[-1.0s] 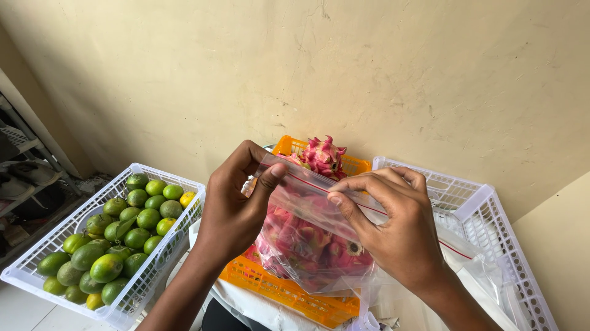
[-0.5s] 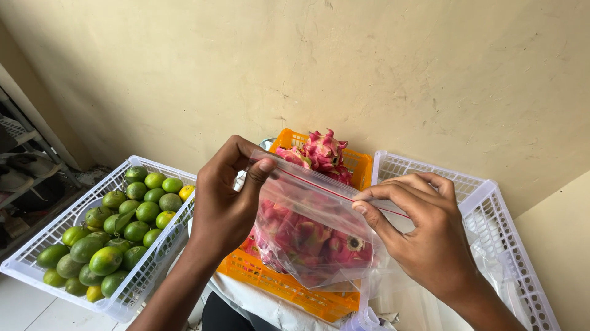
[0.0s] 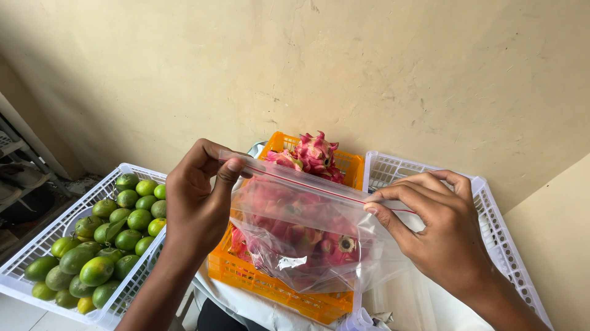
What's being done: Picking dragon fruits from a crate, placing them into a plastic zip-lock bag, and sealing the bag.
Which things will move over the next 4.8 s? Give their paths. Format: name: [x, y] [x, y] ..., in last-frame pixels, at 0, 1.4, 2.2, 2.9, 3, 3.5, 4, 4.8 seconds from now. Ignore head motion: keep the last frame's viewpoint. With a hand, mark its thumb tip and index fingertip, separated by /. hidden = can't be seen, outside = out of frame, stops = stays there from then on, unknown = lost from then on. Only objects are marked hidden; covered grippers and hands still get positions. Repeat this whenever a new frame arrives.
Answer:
clear zip-lock bag of dragon fruits: [312, 228] [315, 231] [321, 215] [331, 206] [333, 205] [322, 204] [364, 263] [341, 202]
left hand: [240, 158]/[237, 168] [227, 158]/[228, 167] [258, 176]/[266, 186] [255, 182]/[270, 192] [252, 181]/[271, 186] [239, 194]/[243, 173] [326, 319]/[342, 197] [236, 125]/[261, 135]
right hand: [368, 208]/[375, 208] [443, 226]/[443, 222] [486, 230]/[439, 182] [421, 182]/[404, 181] [425, 175]/[409, 169] [421, 165]/[419, 147] [404, 217]/[365, 184] [453, 154]/[425, 161]

